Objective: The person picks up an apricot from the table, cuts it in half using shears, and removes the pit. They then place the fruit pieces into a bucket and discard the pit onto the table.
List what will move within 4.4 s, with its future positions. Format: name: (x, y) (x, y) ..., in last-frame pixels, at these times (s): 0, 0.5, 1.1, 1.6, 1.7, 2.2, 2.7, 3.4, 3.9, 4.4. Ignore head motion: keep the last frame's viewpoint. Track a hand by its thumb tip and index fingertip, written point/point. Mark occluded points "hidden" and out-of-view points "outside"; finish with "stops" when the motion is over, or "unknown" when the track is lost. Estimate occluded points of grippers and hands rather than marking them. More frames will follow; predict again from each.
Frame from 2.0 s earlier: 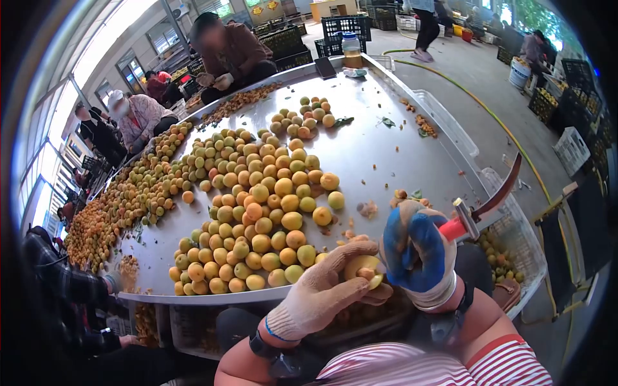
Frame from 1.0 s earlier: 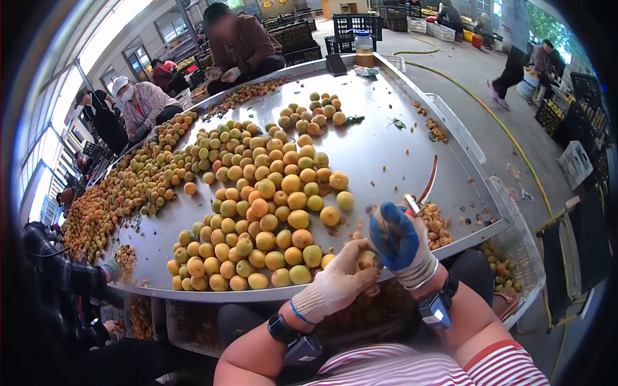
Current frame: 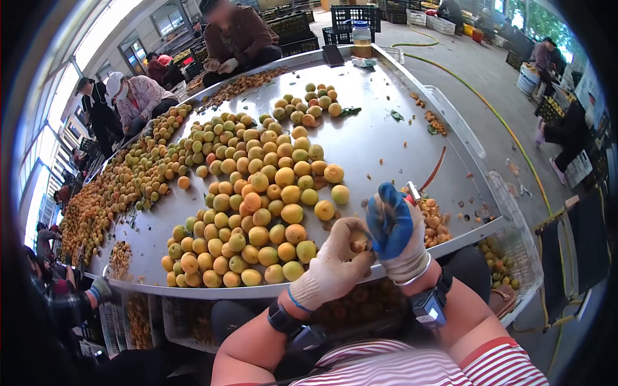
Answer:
red-handled curved knife: (414, 196) (387, 214) (453, 231) (423, 244) (420, 241) (425, 227) (449, 228) (424, 222) (406, 234) (481, 208)
split yellow apricot: (359, 242) (361, 250) (364, 262) (357, 266) (357, 264) (355, 256) (364, 258) (352, 253) (362, 262) (325, 232)
left hand: (371, 255)/(365, 230) (372, 252)/(360, 224) (373, 277)/(378, 244) (374, 275)/(375, 240) (373, 272)/(374, 239) (370, 266)/(365, 243) (369, 254)/(375, 241) (364, 257)/(360, 242) (376, 274)/(375, 254) (337, 245)/(330, 226)
right hand: (370, 212)/(373, 197) (353, 204)/(353, 222) (403, 249)/(388, 244) (369, 266)/(357, 251) (363, 259)/(357, 244) (373, 251)/(366, 228) (404, 215)/(397, 245) (387, 214)/(381, 240) (368, 232)/(366, 242) (468, 195)/(436, 192)

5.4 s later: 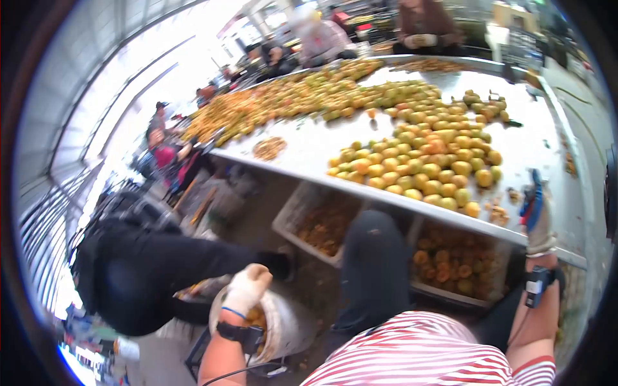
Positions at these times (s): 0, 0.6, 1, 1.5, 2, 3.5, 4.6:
red-handled curved knife: (534, 188) (541, 196) (524, 187) (515, 179) (513, 182) (509, 184) (507, 188)
large yellow-green apricot: (447, 178) (458, 177) (467, 176) (479, 176) (480, 193) (482, 203) (477, 184)
left hand: (268, 278)/(265, 271) (476, 172)/(467, 157) (473, 165)/(459, 149) (489, 137)/(502, 150) (503, 174)/(504, 151) (506, 185)/(504, 160) (505, 169)/(503, 140)
right hand: (541, 180)/(530, 170) (537, 190)/(533, 196) (518, 190)/(518, 192) (508, 183)/(510, 186) (507, 188)/(511, 188) (505, 188)/(505, 182) (508, 194)/(508, 186)

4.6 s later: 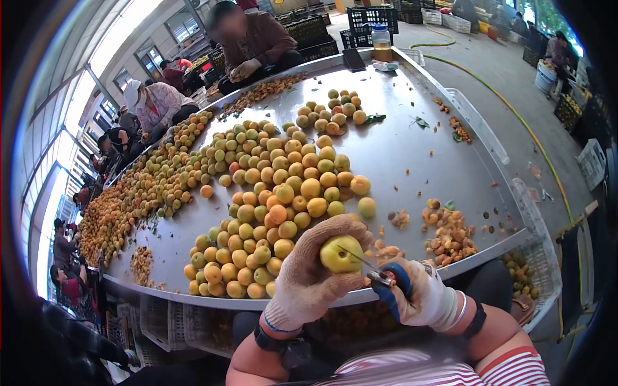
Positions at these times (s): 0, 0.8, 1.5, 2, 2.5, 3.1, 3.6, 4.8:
red-handled curved knife: (380, 277) (376, 276) (369, 275) (365, 272) (391, 242) (406, 249) (400, 247) (395, 238)
large yellow-green apricot: (342, 255) (353, 249) (343, 246) (338, 242) (348, 257) hidden hidden hidden
left hand: (362, 282)/(348, 223) (351, 264)/(355, 218) (357, 267)/(351, 223) (332, 250)/(335, 221) (337, 254)/(348, 230) (385, 270)/(383, 257) (404, 282)/(394, 251) (381, 268)/(372, 250)
right hand: (384, 286)/(380, 274) (372, 283)/(374, 268) (370, 284)/(373, 270) (367, 281)/(370, 266) (378, 256)/(374, 247) (377, 257)/(381, 255) (383, 248)/(381, 248) (385, 245)/(388, 242)

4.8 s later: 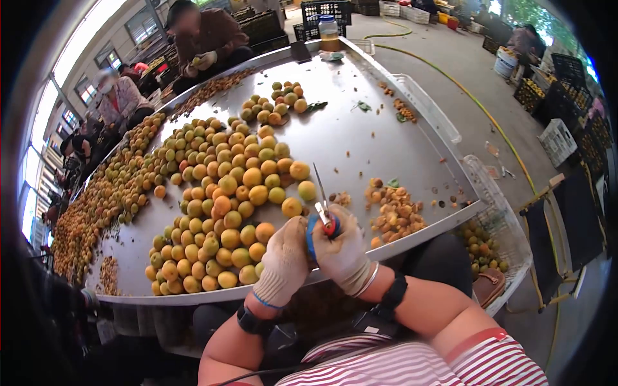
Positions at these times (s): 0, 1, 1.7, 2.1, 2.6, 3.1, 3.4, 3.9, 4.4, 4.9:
red-handled curved knife: (325, 214) (320, 238) (306, 273) (304, 272) (306, 260) (304, 260) (297, 261) stops
large yellow-green apricot: hidden (276, 256) (261, 252) (255, 250) (272, 238) (267, 235) (265, 236) (267, 236) (263, 233) (260, 231)
left hand: (319, 247)/(307, 230) (299, 286)/(266, 219) (293, 287)/(247, 221) (274, 285)/(247, 222) (294, 265)/(266, 205) (279, 259)/(277, 210) (269, 256)/(278, 213) (258, 250)/(281, 215) (248, 239)/(273, 211) (261, 239)/(272, 213)
right hand: (316, 222)/(320, 219) (321, 252)/(313, 238) (310, 284)/(304, 263) (306, 278)/(301, 260) (304, 270)/(302, 255) (304, 270)/(303, 252) (299, 269)/(297, 251) (299, 268)/(298, 252) (300, 267)/(300, 252) (298, 274)/(292, 260)

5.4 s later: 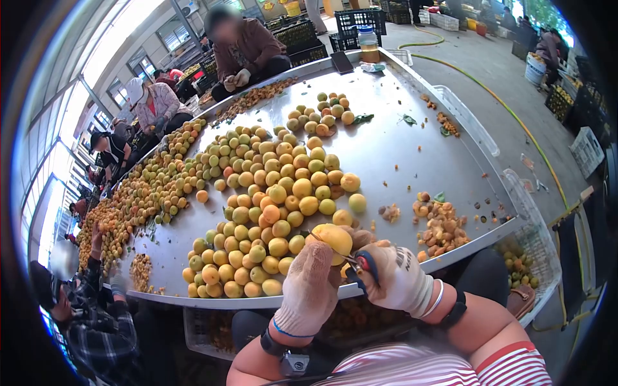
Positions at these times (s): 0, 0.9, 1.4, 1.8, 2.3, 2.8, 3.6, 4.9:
red-handled curved knife: (352, 262) (357, 256) (357, 255) (381, 241) (382, 237) (379, 234) (401, 246) (502, 246)
large yellow-green apricot: (330, 243) (331, 240) (333, 238) (300, 230) hidden hidden (366, 250) (385, 280)
left hand: (312, 241)/(349, 231) (346, 252)/(332, 214) (339, 244)/(340, 221) (273, 223)/(309, 214) (372, 263)/(363, 243) (370, 258)/(360, 249) (351, 226)/(375, 239) (391, 291)/(393, 257)
right hand: (356, 272)/(361, 259) (358, 266)/(364, 257) (358, 265)/(363, 256) (367, 263)/(368, 256) (364, 241)/(366, 235) (368, 243)/(375, 238) (381, 254)/(385, 242) (442, 246)/(440, 273)

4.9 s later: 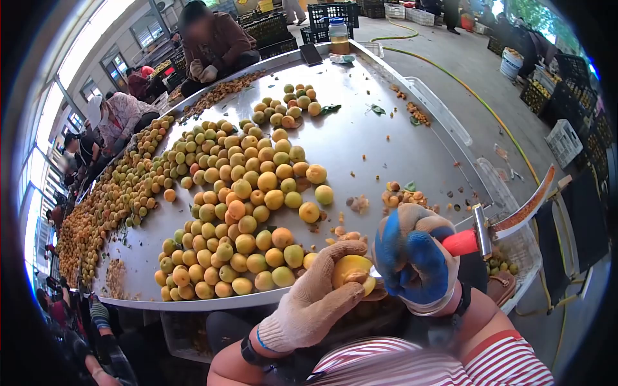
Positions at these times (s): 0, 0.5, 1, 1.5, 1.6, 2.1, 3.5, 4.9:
red-handled curved knife: (481, 234) (470, 225) (483, 238) (432, 207) (432, 206) (427, 209) (423, 189) (460, 227)
large yellow-green apricot: (353, 275) (360, 272) (360, 276) (353, 266) (345, 260) (351, 261) (343, 242) (363, 284)
left hand: (361, 287)/(361, 250) (362, 283)/(364, 251) (366, 286)/(366, 254) (362, 276)/(361, 249) (358, 270)/(356, 244) (365, 276)/(361, 246) (362, 256)/(348, 227) (369, 306)/(373, 257)
right hand: (412, 237)/(412, 266) (397, 232)/(395, 258) (414, 243)/(416, 267) (380, 225)/(379, 248) (392, 212)/(387, 238) (394, 206)/(393, 242) (394, 171)/(394, 202) (428, 221)/(423, 272)

